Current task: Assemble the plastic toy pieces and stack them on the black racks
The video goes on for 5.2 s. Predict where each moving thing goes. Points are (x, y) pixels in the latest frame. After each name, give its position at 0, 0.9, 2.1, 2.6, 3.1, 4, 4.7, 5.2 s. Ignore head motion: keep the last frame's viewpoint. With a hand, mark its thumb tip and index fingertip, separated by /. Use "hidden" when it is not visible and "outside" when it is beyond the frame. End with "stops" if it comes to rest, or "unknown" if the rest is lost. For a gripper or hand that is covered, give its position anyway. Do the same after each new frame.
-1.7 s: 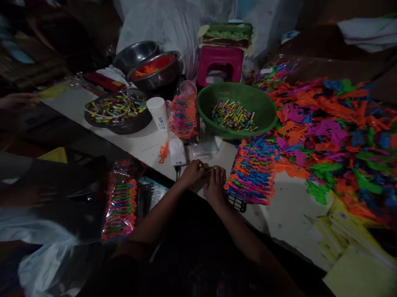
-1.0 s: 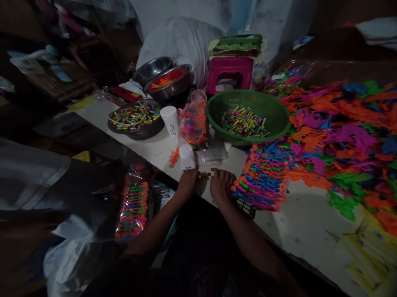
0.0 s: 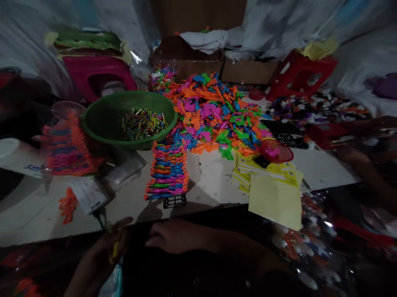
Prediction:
bunch of small multicolored sticks: (115, 250) (198, 197) (198, 194) (201, 200) (192, 203) (196, 197) (198, 201) (196, 206)
green plastic toy piece: (226, 153) (225, 151) (216, 186) (220, 194) (221, 165) stops
orange plastic toy piece: hidden hidden hidden (209, 189) (209, 189) (218, 188) (217, 193) (212, 202)
left hand: (128, 226)/(132, 217) (208, 194)/(204, 191) (211, 194)/(206, 186) (213, 203)/(212, 194) (206, 200)/(202, 199) (209, 197)/(206, 194) (212, 201)/(208, 201) (212, 210)/(209, 205)
right hand: (147, 239)/(151, 235) (218, 159)/(221, 155) (217, 184)/(216, 188) (220, 192)/(217, 194) (223, 176)/(226, 173) (216, 190)/(215, 192) (214, 193)/(213, 195) (212, 205)/(208, 203)

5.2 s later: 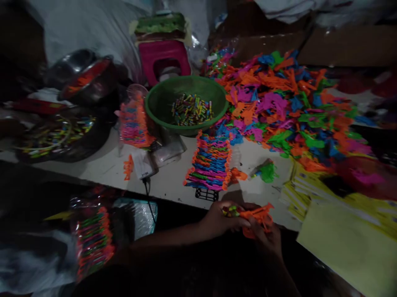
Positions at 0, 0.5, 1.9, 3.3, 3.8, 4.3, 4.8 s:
bunch of small multicolored sticks: (230, 211) hidden (226, 223) hidden hidden hidden (248, 206)
orange plastic toy piece: (257, 219) (172, 151) (134, 168) stops
orange plastic toy piece: (238, 176) (238, 176) (263, 206) (282, 211) (291, 212) (274, 239) (379, 173)
left hand: (251, 225)/(246, 216) (170, 158)/(166, 158) (243, 242)/(236, 226) unknown
right hand: (250, 218)/(244, 212) (249, 185)/(248, 182) (260, 199)/(250, 197) (281, 206)/(275, 206) (293, 207)/(282, 206) (292, 254)/(270, 229) outside

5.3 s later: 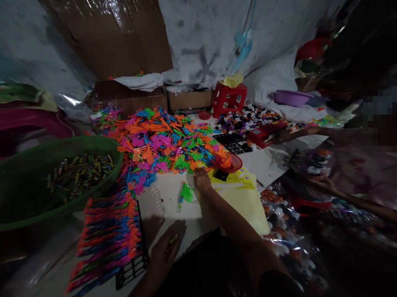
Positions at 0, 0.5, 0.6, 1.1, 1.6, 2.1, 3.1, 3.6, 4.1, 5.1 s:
bunch of small multicolored sticks: (172, 241) (170, 239) (170, 239) (168, 238) (165, 239) (164, 242) (170, 247) (170, 246) (171, 251) (176, 252)
green plastic toy piece: (187, 193) (187, 193) (187, 193) (187, 193) (187, 193) (187, 193) (187, 193) hidden hidden (188, 206)
green plastic toy piece: hidden (152, 208) (152, 208) (152, 208) (152, 208) (152, 208) (152, 208) (149, 207) (163, 211) (181, 208)
orange plastic toy piece: hidden (181, 190) (184, 189) (188, 192) (184, 218) (187, 220) (188, 223) (189, 190) stops
left hand: (177, 240)/(177, 234) (171, 235)/(172, 231) (172, 232)/(172, 229) (174, 235)/(174, 232) (176, 234)/(175, 229) (176, 238)/(174, 233) (180, 243)/(179, 236) (176, 244)/(176, 236) (182, 248)/(181, 240) (182, 239)/(180, 235)
right hand: (194, 176)/(193, 171) (185, 191)/(180, 190) (188, 182)/(187, 180) (183, 194)/(190, 189) (185, 221)/(187, 212) (179, 224)/(179, 226) (178, 228)/(179, 229) (147, 217)/(149, 201) (167, 215)/(164, 210) (188, 210)/(187, 214)

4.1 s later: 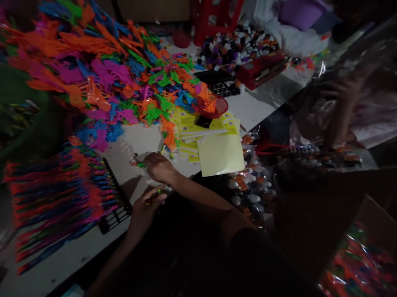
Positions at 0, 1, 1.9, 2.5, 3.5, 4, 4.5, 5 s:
green plastic toy piece: hidden (172, 157) (163, 172) (144, 187) (161, 185) (152, 154) stops
green plastic toy piece: (141, 164) (157, 158) (169, 183) hidden (168, 167) hidden hidden hidden
green plastic toy piece: hidden hidden hidden hidden (143, 116) (143, 116) (135, 127) (118, 134)
left hand: (165, 193)/(164, 186) (162, 187)/(161, 183) (155, 192)/(162, 183) (168, 203)/(173, 185) (155, 195)/(162, 182) (149, 185)/(148, 177) (146, 200)/(155, 186) (149, 194)/(150, 181)
right hand: (145, 167)/(141, 164) (163, 159)/(164, 163) (162, 176)/(167, 179) (158, 182)/(162, 182) (160, 176)/(161, 179) (158, 127)/(160, 118) (143, 131)/(137, 122) (130, 128)/(141, 136)

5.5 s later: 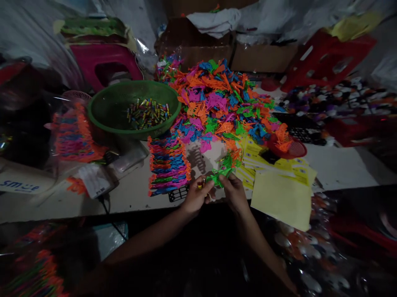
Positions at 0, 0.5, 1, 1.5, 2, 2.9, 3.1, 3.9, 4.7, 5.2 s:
bunch of small multicolored sticks: (200, 186) (205, 202) (210, 199) (222, 194) (212, 188) (205, 203) (202, 191) (206, 186) hidden hidden
green plastic toy piece: (217, 177) (229, 181) (233, 197) (241, 187) (227, 182) (231, 162) stops
pink plastic toy piece: (206, 146) (206, 146) (206, 146) (206, 146) (206, 146) (204, 143) (211, 149) (216, 171) (225, 177) (236, 172)
left hand: (215, 181)/(211, 182) (214, 191)/(214, 189) (215, 184)/(215, 182) (223, 198)/(223, 190) (213, 192)/(216, 181) (210, 201)/(210, 185) (209, 196)/(207, 188) (212, 186)/(211, 177) (213, 183)/(206, 169) (215, 172)/(205, 159)
right hand: (225, 175)/(222, 174) (230, 176)/(230, 173) (235, 191)/(232, 190) (245, 181)/(242, 185) (228, 180)/(225, 182) (200, 147)/(209, 144) (207, 154)/(210, 155) (217, 173)/(214, 175) (226, 176)/(223, 177) (237, 175)/(233, 176)

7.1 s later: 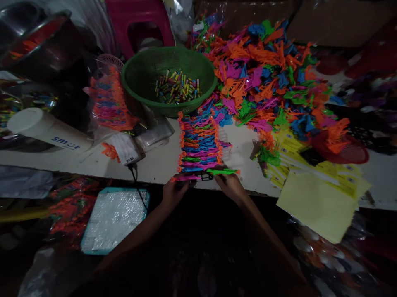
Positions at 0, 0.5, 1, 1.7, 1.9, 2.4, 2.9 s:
green plastic toy piece: (223, 172) (220, 177) (220, 176) (220, 176) (219, 175) (215, 175) (214, 173)
left hand: (188, 181)/(187, 176) (188, 183)/(189, 178) (188, 180)/(186, 177) (190, 180)/(188, 178) (192, 179)/(189, 176) (193, 176)/(190, 177) (193, 172)/(191, 171)

